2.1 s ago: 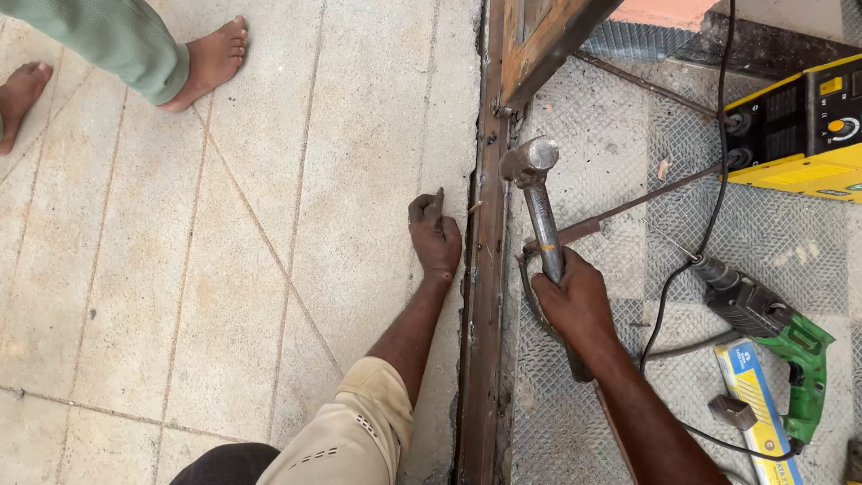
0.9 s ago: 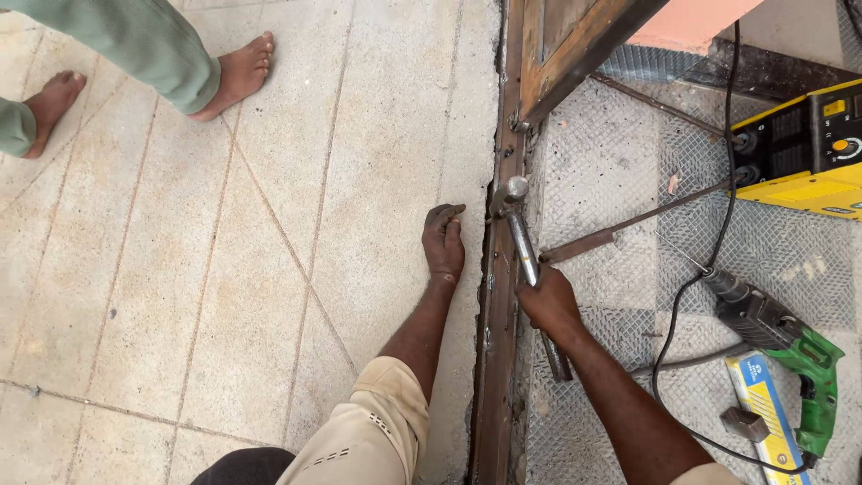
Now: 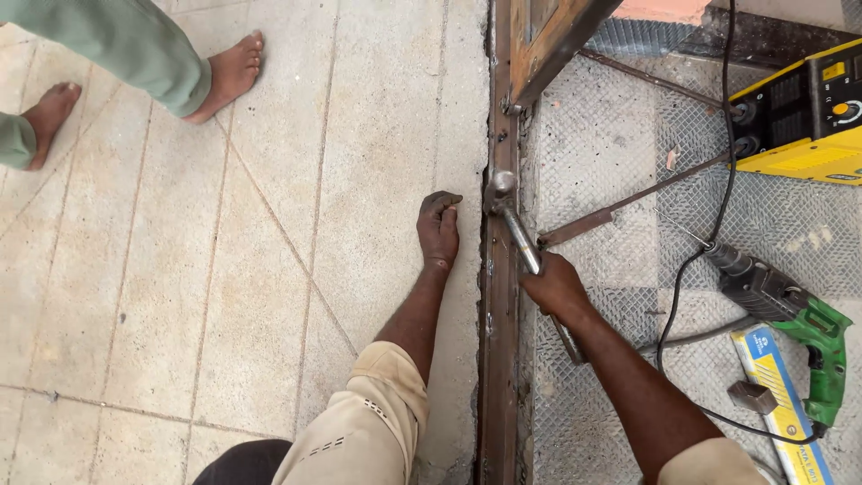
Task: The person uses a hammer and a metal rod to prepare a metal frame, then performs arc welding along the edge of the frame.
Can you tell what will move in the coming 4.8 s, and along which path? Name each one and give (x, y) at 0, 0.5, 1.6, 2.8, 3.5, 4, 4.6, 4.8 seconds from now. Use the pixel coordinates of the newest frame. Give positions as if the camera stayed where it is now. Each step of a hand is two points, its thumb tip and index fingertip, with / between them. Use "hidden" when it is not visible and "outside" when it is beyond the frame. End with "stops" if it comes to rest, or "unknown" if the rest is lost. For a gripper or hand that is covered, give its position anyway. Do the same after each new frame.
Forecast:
steel-handled sledge hammer: (525, 245) (664, 431) outside outside outside outside outside outside
short rusty metal rod: (635, 403) (635, 403) (576, 395) outside outside outside outside outside
left hand: (451, 209)/(458, 199) (513, 234)/(519, 228) (572, 414)/(573, 412) outside outside outside outside outside
right hand: (525, 278)/(529, 275) (643, 474)/outside outside outside outside outside outside outside

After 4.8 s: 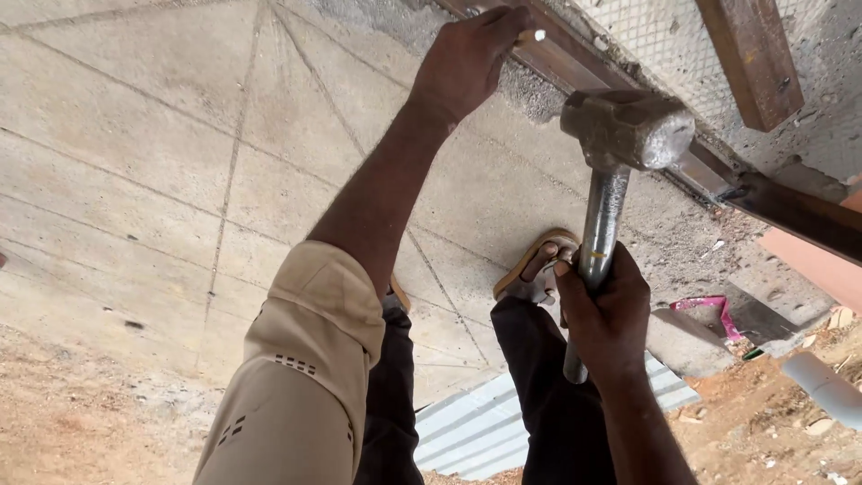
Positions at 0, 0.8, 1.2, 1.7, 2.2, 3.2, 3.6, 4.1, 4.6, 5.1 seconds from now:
steel-handled sledge hammer: (606, 202) (789, 328) (845, 330) (824, 342) (790, 325) (770, 225) (662, 155) (710, 142) (741, 140) (746, 121)
short rusty metal rod: (529, 36) (537, 79) (540, 62) (539, 69) (534, 68) (537, 49) (550, 49) stops
left hand: (509, 50)/(524, 31) (514, 70)/(536, 52) (516, 67)/(540, 40) (511, 76)/(540, 48) (509, 75)/(532, 48) (517, 68)/(535, 27) (526, 61)/(548, 24) (530, 72)/(549, 37) (528, 76)/(549, 36) (530, 71)/(554, 30)
right hand: (560, 276)/(573, 281) (673, 240)/(705, 257) (766, 266)/(773, 297) (747, 276)/(766, 305) (653, 273)/(674, 282) (630, 270)/(646, 277) (598, 244)/(610, 247) (601, 238)/(618, 246) (610, 236)/(626, 236) (620, 226)/(636, 232)

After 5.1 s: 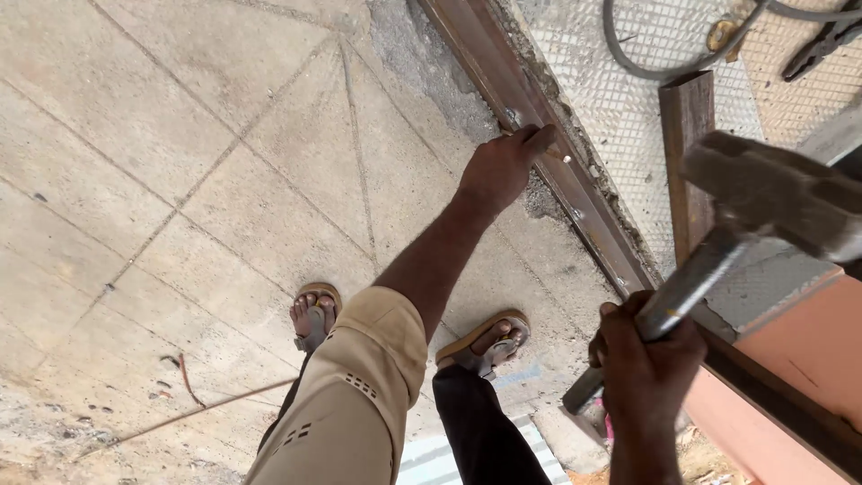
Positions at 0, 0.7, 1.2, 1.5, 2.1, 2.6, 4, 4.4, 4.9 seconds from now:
steel-handled sledge hammer: (714, 253) (784, 387) (816, 388) (618, 271) (610, 295) (556, 310) (594, 253) (589, 246) (598, 235)
short rusty metal rod: (552, 152) (564, 152) (560, 149) (562, 145) (543, 145) (532, 152) (492, 138) (487, 131) (485, 109)
left hand: (529, 160)/(556, 134) (538, 146)/(560, 123) (535, 149)/(559, 126) (536, 144)/(559, 121) (527, 153)/(543, 130) (534, 157)/(547, 133) (496, 130)/(504, 120) (487, 127)/(499, 111) (487, 132)/(498, 116)
right hand: (605, 312)/(619, 321) (686, 317)/(701, 329) (689, 316)/(702, 332) (562, 319)/(571, 326) (550, 352)/(562, 363) (536, 337)/(538, 345) (620, 286)/(613, 251) (616, 286)/(616, 255) (632, 269)/(622, 245)

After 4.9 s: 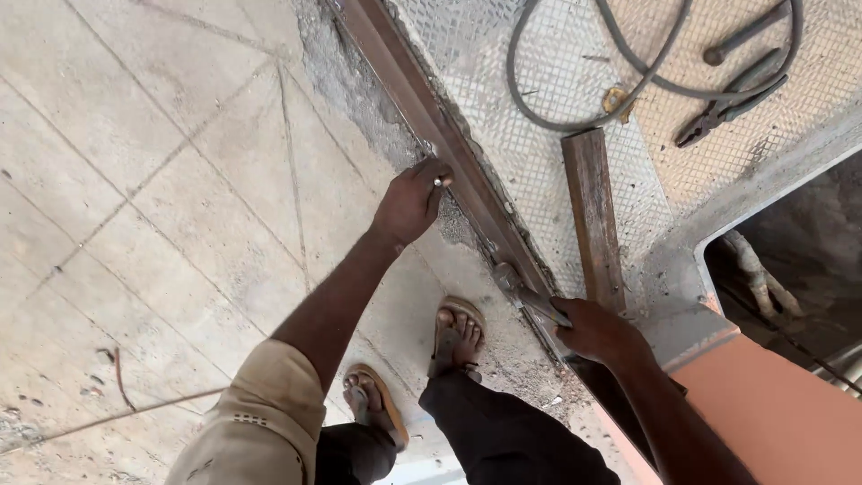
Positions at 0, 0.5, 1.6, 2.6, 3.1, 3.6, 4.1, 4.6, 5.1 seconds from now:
steel-handled sledge hammer: (536, 302) (569, 232) (603, 154) (554, 174) (546, 184) (511, 189) (513, 184) (660, 292) (678, 258)
short rusty metal rod: (439, 182) (429, 136) (446, 118) (442, 101) (458, 111) (450, 115) (437, 100) (446, 113) (436, 105)
left hand: (439, 200)/(448, 189) (445, 142)/(447, 137) (450, 122)/(454, 96) (441, 100)/(441, 73) (452, 111)/(455, 85) (452, 112)/(459, 90) (461, 115)/(451, 79) (453, 134)/(422, 114) (442, 127)/(413, 105)
right hand: (561, 334)/(557, 313) (600, 259)/(604, 247) (549, 228)/(570, 215) (527, 239)/(544, 231) (520, 225)/(536, 220) (505, 229)/(525, 231) (504, 235)/(530, 234) (545, 235)/(572, 228) (620, 278)/(637, 265)

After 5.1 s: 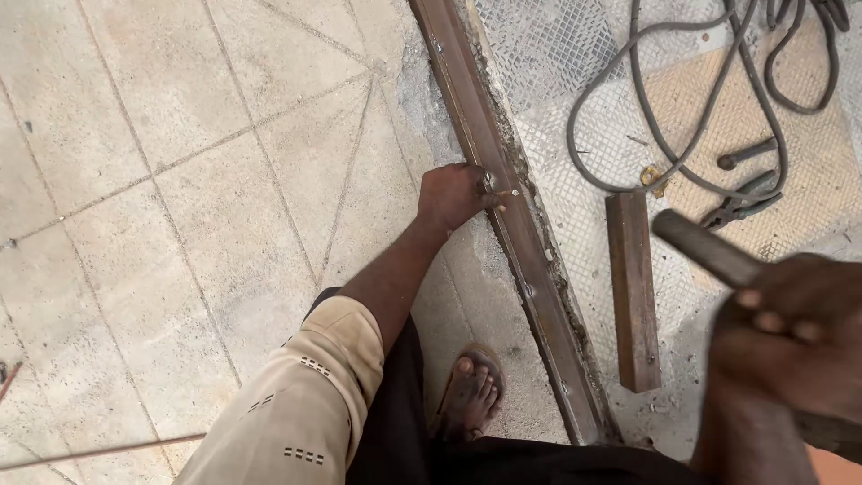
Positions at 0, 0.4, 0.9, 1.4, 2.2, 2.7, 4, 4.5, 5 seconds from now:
steel-handled sledge hammer: (754, 276) (787, 282) (706, 234) (583, 246) (776, 304) (751, 251) (652, 292) (691, 299) (711, 252)
short rusty metal rod: (501, 194) (499, 200) (499, 201) (494, 192) (495, 189) (493, 197) (482, 196) stops
left hand: (502, 211)/(481, 191) (505, 204)/(480, 197) (501, 212)/(477, 199) (503, 211)/(479, 196) (497, 200)/(477, 191) (496, 197)/(479, 190) (451, 184)/(442, 190) (442, 170)/(435, 177) (422, 150)/(419, 163)
right hand: (703, 294)/(712, 292) (714, 320)/(733, 303) (631, 283)/(646, 277) (549, 294)/(560, 294) (691, 276)/(700, 283) (637, 283)/(651, 284) (584, 273)/(586, 278) (600, 267)/(609, 275) (600, 258)/(610, 260)

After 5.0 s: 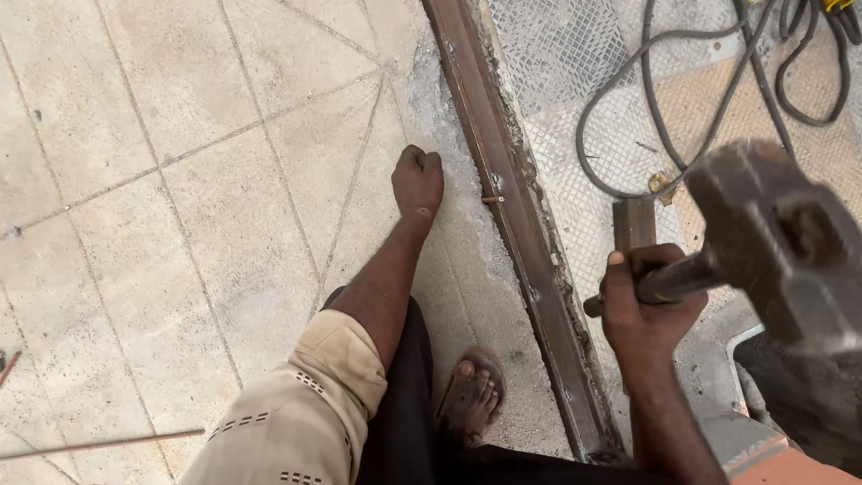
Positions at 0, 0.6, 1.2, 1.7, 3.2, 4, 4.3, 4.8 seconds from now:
steel-handled sledge hammer: (721, 267) (632, 280) (542, 241) (574, 238) (504, 238) (408, 247) (437, 238) (521, 144)
left hand: (433, 159)/(429, 171) (412, 147)/(416, 160) (408, 147)/(413, 159) (412, 138)/(416, 153) (456, 153)/(479, 213) (376, 243)/(378, 238) (410, 241)/(412, 241) (521, 167)/(514, 161)
right hand: (610, 270)/(619, 272) (573, 272)/(578, 278) (543, 273)/(551, 264) (545, 262)/(553, 265) (522, 283)/(531, 270) (662, 290)/(670, 301) (647, 309)/(660, 310) (656, 283)/(664, 271)

